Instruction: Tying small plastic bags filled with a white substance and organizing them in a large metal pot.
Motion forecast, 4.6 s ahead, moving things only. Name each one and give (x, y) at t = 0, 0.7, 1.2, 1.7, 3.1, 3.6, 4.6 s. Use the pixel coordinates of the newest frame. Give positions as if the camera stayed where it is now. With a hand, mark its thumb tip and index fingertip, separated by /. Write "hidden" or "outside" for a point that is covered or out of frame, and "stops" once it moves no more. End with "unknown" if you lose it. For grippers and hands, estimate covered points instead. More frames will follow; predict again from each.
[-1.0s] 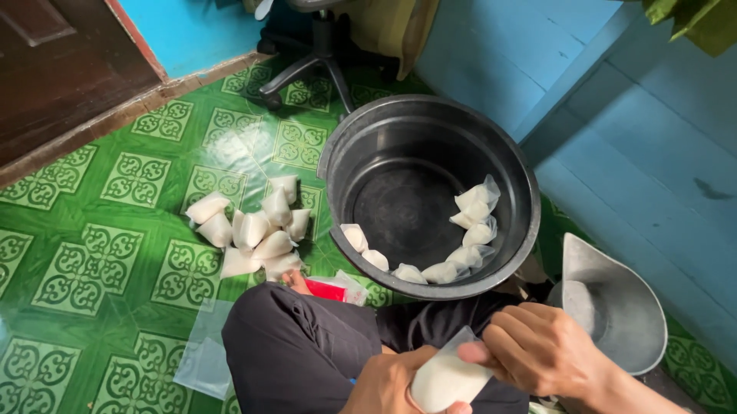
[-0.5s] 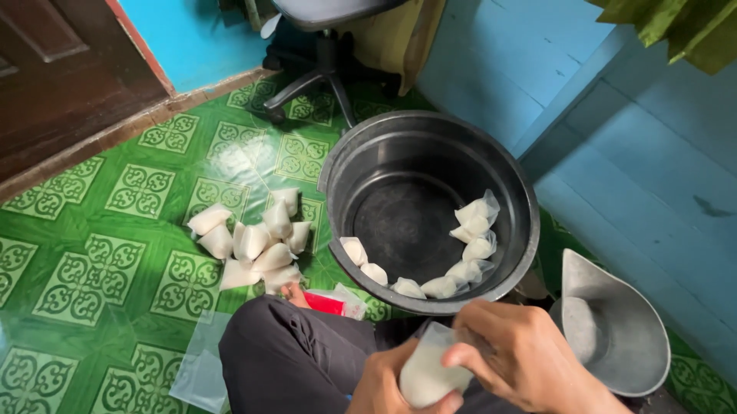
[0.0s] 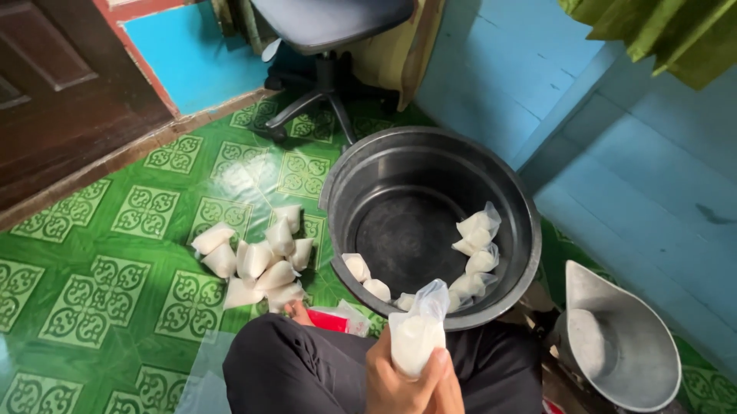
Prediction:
small plastic bag of white substance: (417, 336) (417, 362) (408, 367) (411, 387) (428, 318) (406, 320) (386, 334)
left hand: (442, 355)/(419, 334) (444, 400)/(428, 364) (440, 394)/(429, 379) (436, 407)/(428, 392) (418, 313)/(411, 301) (390, 307)/(389, 301) (377, 317)/(380, 312)

